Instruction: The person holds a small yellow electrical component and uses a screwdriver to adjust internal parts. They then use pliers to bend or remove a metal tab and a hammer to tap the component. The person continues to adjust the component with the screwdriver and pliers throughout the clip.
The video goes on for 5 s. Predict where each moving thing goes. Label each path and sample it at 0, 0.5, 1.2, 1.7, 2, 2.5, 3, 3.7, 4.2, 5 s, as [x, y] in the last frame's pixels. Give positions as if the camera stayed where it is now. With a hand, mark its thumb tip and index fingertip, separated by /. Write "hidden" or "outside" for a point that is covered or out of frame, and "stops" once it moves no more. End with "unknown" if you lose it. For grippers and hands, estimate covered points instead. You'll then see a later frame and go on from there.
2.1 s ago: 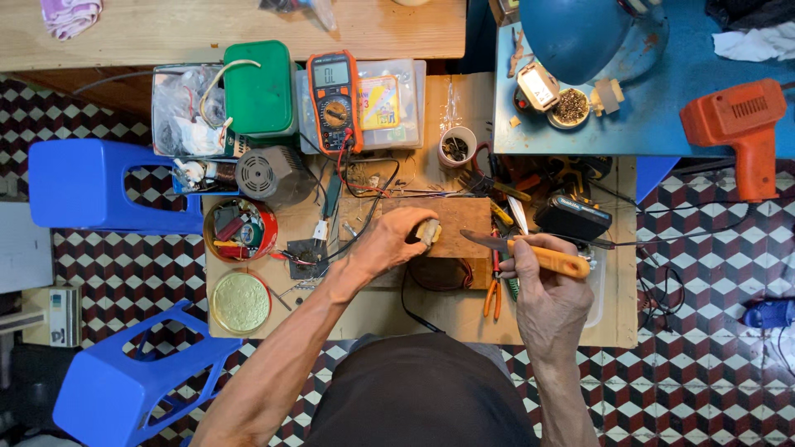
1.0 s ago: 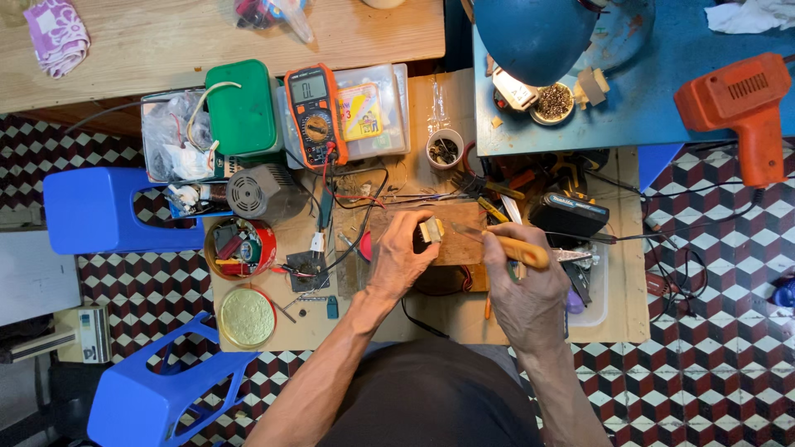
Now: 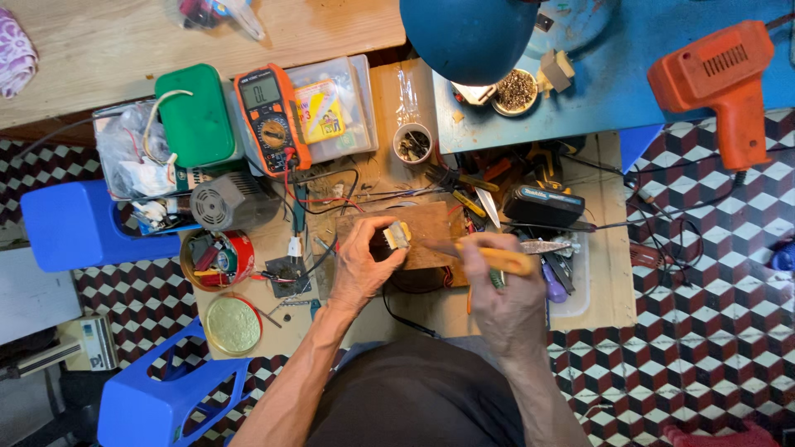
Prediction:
small yellow transformer: [396, 235] [381, 236] [379, 231] [291, 269] [280, 307] [289, 324] [313, 278] [400, 234] stops
knife with orange wooden handle: [484, 256] [484, 271] [476, 251] [484, 286] [412, 297] [351, 270] [456, 293] [452, 246] [437, 240] [426, 256]
thin dark metal file: hidden hidden hidden hidden hidden hidden [424, 248] [423, 241] [418, 244] [410, 238]
left hand: [402, 249]/[390, 221] [386, 253]/[369, 226] [383, 250]/[371, 220] [287, 275]/[282, 267] [275, 306]/[272, 304] [291, 340]/[285, 316] [318, 296]/[309, 262] [405, 246]/[395, 218] stops
right hand: [477, 248]/[476, 247] [480, 279]/[487, 272] [481, 264]/[492, 250] [477, 288]/[483, 295] [414, 308]/[410, 283] [347, 281]/[360, 265] [441, 297]/[448, 289] [441, 248]/[448, 234] [426, 244]/[428, 231] [423, 266]/[431, 247]

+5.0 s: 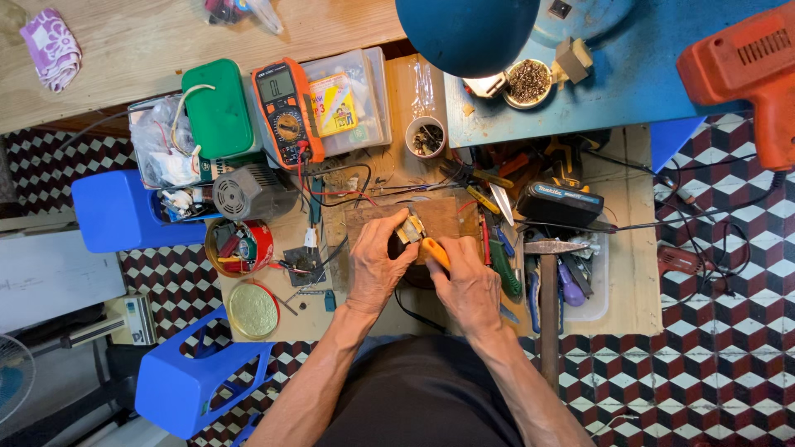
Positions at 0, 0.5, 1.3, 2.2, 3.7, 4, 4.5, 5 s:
knife with orange wooden handle: [435, 251] [436, 250] [463, 269] [488, 253] [425, 254] [458, 262] [509, 266] [494, 277]
thin dark metal file: [420, 232] [417, 228] [432, 252] [435, 255] [414, 233] [425, 247] [432, 258] [431, 255]
right hand: [432, 261]/[440, 242] [436, 261]/[436, 248] [447, 273]/[460, 253] [479, 251]/[477, 248] [431, 265]/[433, 248] [455, 267]/[454, 256] [497, 261]/[500, 268] [481, 277]/[488, 268]

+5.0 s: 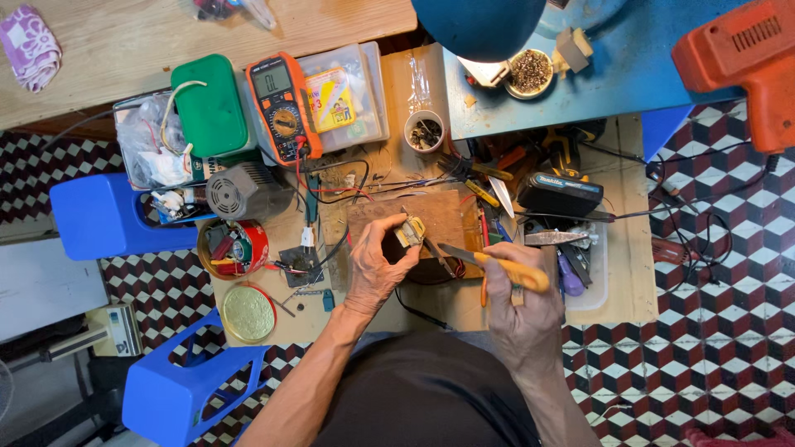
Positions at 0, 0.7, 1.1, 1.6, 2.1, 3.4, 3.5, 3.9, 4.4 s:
knife with orange wooden handle: [502, 267] [458, 256] [457, 254] [441, 251] [428, 244] [379, 221] [378, 218] [377, 215] [389, 209]
hammer with wooden handle: [553, 267] [553, 267] [553, 267] [553, 267] [553, 267] [553, 267] [553, 267] [553, 267] [544, 286]
left hand: [416, 247]/[399, 217] [420, 247]/[405, 219] [423, 247]/[407, 219] [427, 248]/[403, 213] [425, 247]/[419, 214] [404, 232]/[400, 212] [403, 228]/[399, 211] [402, 225]/[398, 211] [407, 219]/[401, 207]
right hand: [490, 266]/[495, 258] [440, 253]/[451, 242] [440, 255]/[449, 242] [420, 250]/[429, 238] [403, 238]/[409, 228] [565, 266]/[576, 252] [567, 262]/[573, 251] [567, 265]/[583, 253] [537, 272]/[526, 254]

